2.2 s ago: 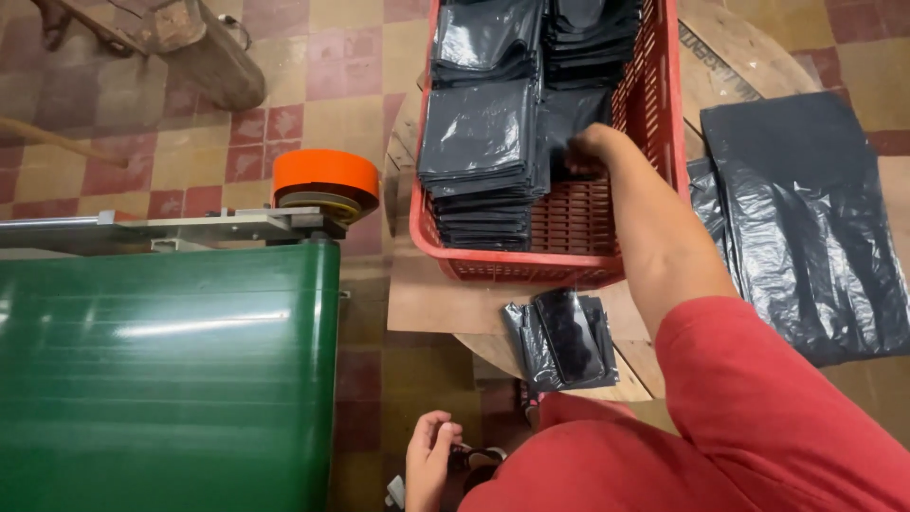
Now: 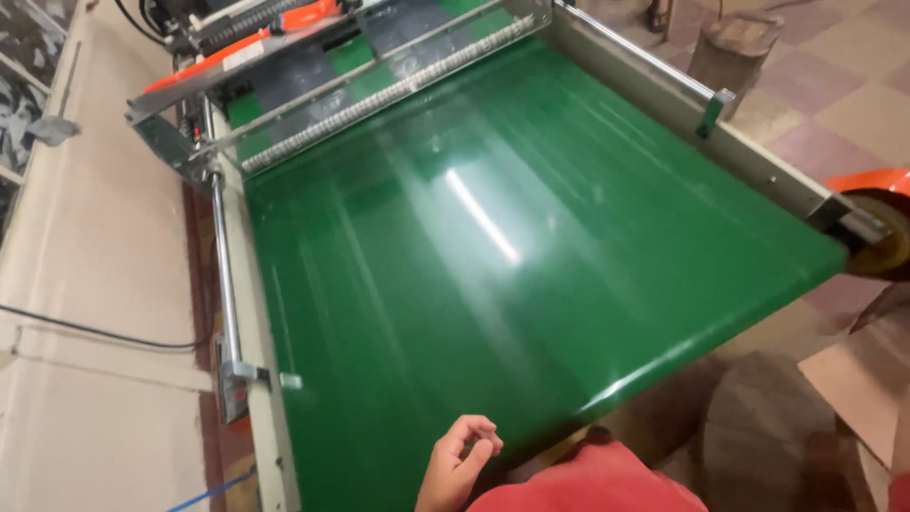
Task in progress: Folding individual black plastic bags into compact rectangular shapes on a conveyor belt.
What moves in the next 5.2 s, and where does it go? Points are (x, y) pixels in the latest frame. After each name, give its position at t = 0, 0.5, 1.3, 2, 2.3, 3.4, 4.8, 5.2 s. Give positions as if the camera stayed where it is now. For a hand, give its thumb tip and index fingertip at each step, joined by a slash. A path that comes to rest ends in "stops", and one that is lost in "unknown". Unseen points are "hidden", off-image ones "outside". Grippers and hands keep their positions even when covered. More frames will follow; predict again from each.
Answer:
black plastic bag: (405, 31) (405, 31) (579, 187) (609, 233) (606, 233) (578, 223) (592, 231) (586, 251)
left hand: (488, 439)/(493, 432) (547, 375)/(551, 368) (627, 332)/(601, 286) (655, 380)/(633, 333) (656, 382)/(630, 335) (513, 211)/(503, 212) (539, 253)/(524, 237) (576, 280)/(545, 248)

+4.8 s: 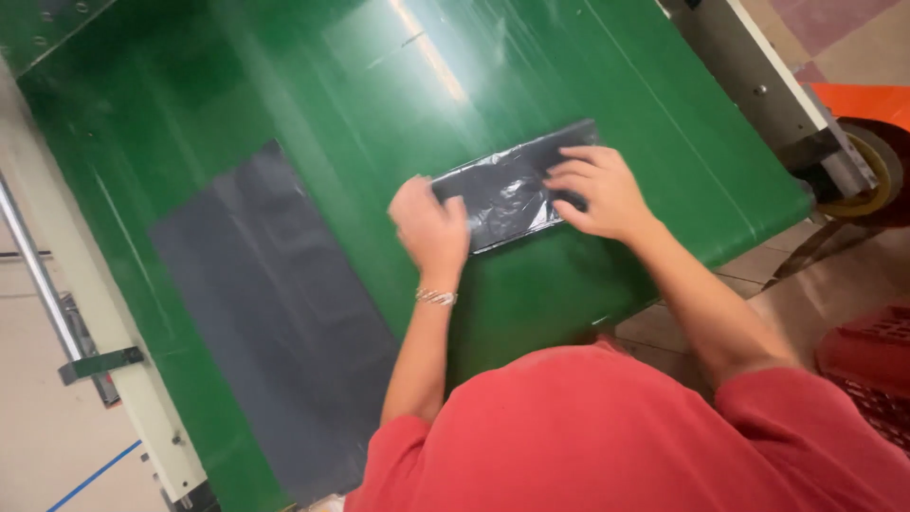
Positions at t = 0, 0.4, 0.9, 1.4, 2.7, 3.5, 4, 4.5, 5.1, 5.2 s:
black plastic bag: (512, 188) (506, 207) (531, 212) (548, 206) (521, 210) stops
black plastic bag: (277, 324) (277, 324) (277, 324) (277, 324) (181, 349) (227, 255) (205, 286) (205, 299) stops
left hand: (450, 200)/(426, 182) (494, 237)/(457, 193) (517, 290)/(503, 287) (513, 201)/(494, 208) (210, 394)/(200, 391) (176, 249)/(149, 246) (142, 267)/(215, 249) (199, 295)/(164, 295) (239, 348)/(201, 318) (228, 348)/(225, 351)
right hand: (554, 202)/(552, 189) (531, 186)/(548, 136) (505, 293)/(493, 271) (570, 217)/(567, 222) (350, 342)/(340, 334) (276, 173)/(274, 139) (258, 219)/(250, 207) (299, 291)/(298, 277) (289, 267)/(280, 216) (269, 296)/(245, 265)

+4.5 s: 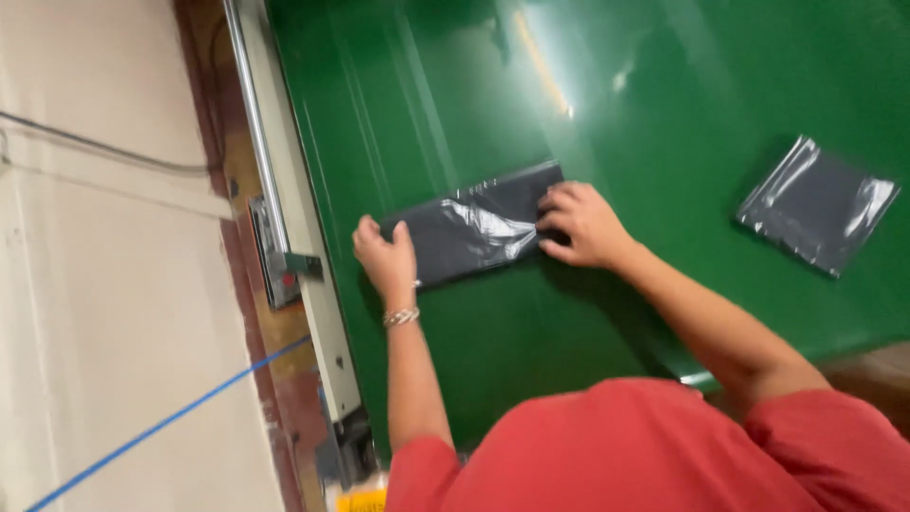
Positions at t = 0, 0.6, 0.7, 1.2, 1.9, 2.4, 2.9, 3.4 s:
black plastic bag: (816, 206) (816, 206) (816, 206) (816, 206) (816, 206) (816, 206) (808, 211) (861, 237)
black plastic bag: (476, 225) (473, 232) (477, 226) (514, 274) (518, 251) (822, 214) (821, 206) (881, 224)
left hand: (405, 228)/(374, 220) (452, 287)/(421, 249) (434, 286)/(427, 289) (451, 251)/(495, 293) (484, 248)/(472, 249) (762, 185)/(735, 186) (787, 183)/(753, 181) (852, 201)/(855, 180)
right hand: (539, 243)/(540, 228) (518, 218)/(527, 164) (491, 242)/(482, 205) (537, 317)/(536, 320) (522, 268)/(528, 253) (866, 231)/outside (848, 216)/outside (878, 226)/outside

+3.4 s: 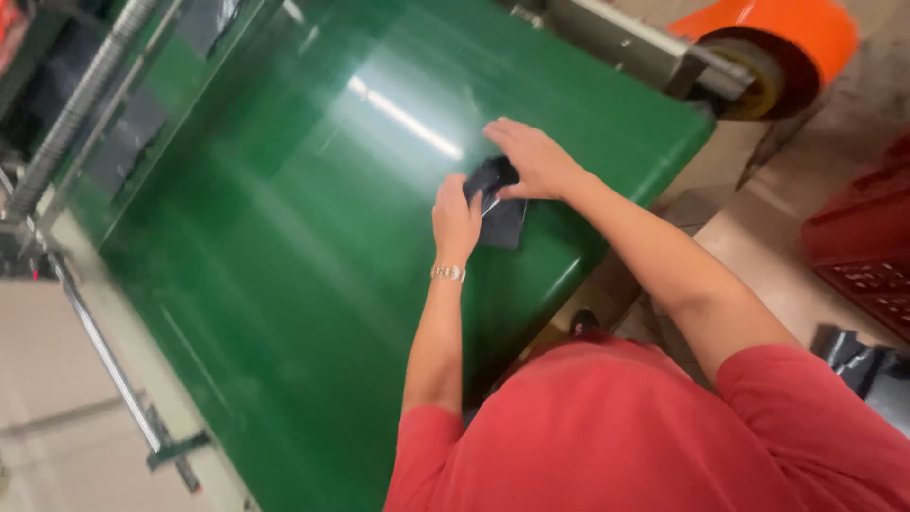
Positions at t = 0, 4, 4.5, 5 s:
left hand: (478, 191)/(466, 179) (345, 454)/(342, 463) (345, 452)/(339, 463) (362, 432)/(356, 443)

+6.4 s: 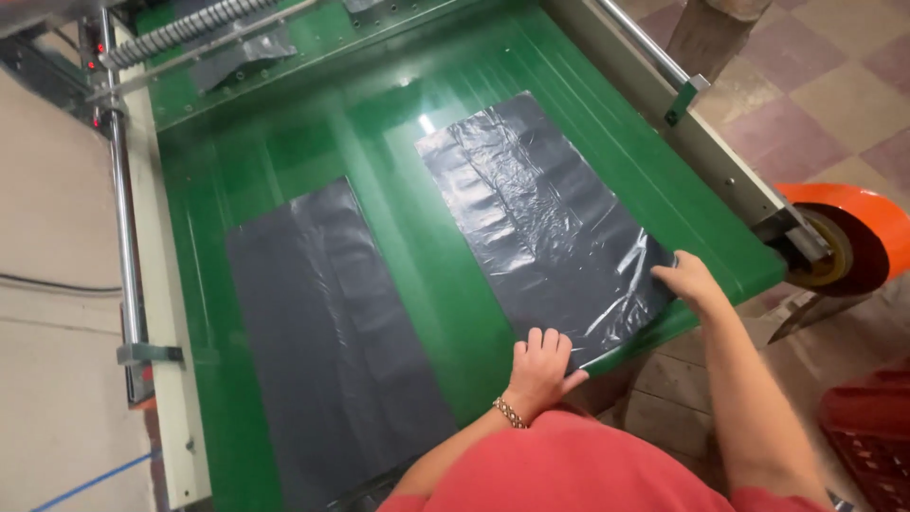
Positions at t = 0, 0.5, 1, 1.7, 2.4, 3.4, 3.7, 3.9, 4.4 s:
black plastic bag: (547, 228) (544, 221) (533, 244) (528, 238) (527, 259) (530, 264) (549, 277) stops
left hand: (588, 374)/(561, 343) (553, 354)/(548, 348) (460, 245)/(452, 245) (463, 218)/(446, 207) (425, 259)/(463, 253) (503, 324)/(488, 294) (537, 346)/(520, 342) (512, 276)/(521, 300) (522, 309)/(494, 288)
right hand: (649, 271)/(663, 269) (674, 259)/(659, 233) (604, 222)/(611, 206) (549, 183)/(559, 149) (592, 248)/(588, 243) (576, 251)/(582, 217) (542, 349)/(522, 323) (563, 322)/(562, 329) (592, 302)/(600, 296)

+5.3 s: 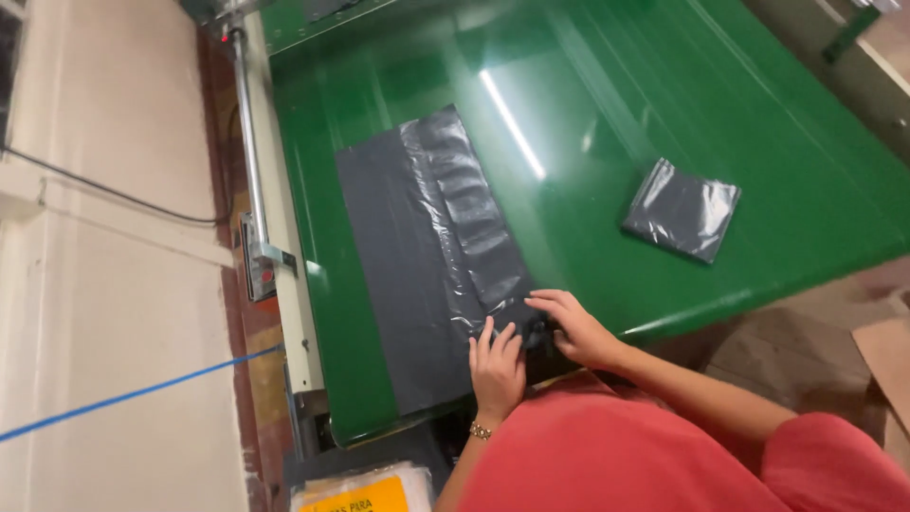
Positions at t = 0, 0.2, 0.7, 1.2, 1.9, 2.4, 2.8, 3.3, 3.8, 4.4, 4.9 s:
black plastic bag: (434, 256) (431, 257) (440, 250) (460, 262) (461, 254) (457, 257) (461, 275) (459, 270) (487, 285) (495, 275) (611, 235)
left hand: (520, 352)/(522, 339) (521, 351)/(517, 333) (400, 391)/(408, 362) (399, 313)/(400, 306) (406, 222)/(379, 200) (392, 258)/(417, 245) (383, 282)/(378, 277) (454, 311)/(425, 277) (469, 334)/(463, 339) (465, 263)/(452, 268) (582, 221)/(570, 219)
right hand: (566, 333)/(527, 301) (528, 330)/(506, 311) (527, 322)/(512, 317) (538, 270)/(534, 265) (478, 189)/(483, 161) (473, 189)/(475, 187) (513, 278)/(516, 272) (467, 277)/(466, 237) (477, 355)/(467, 344) (519, 279)/(519, 287) (653, 244)/(680, 227)

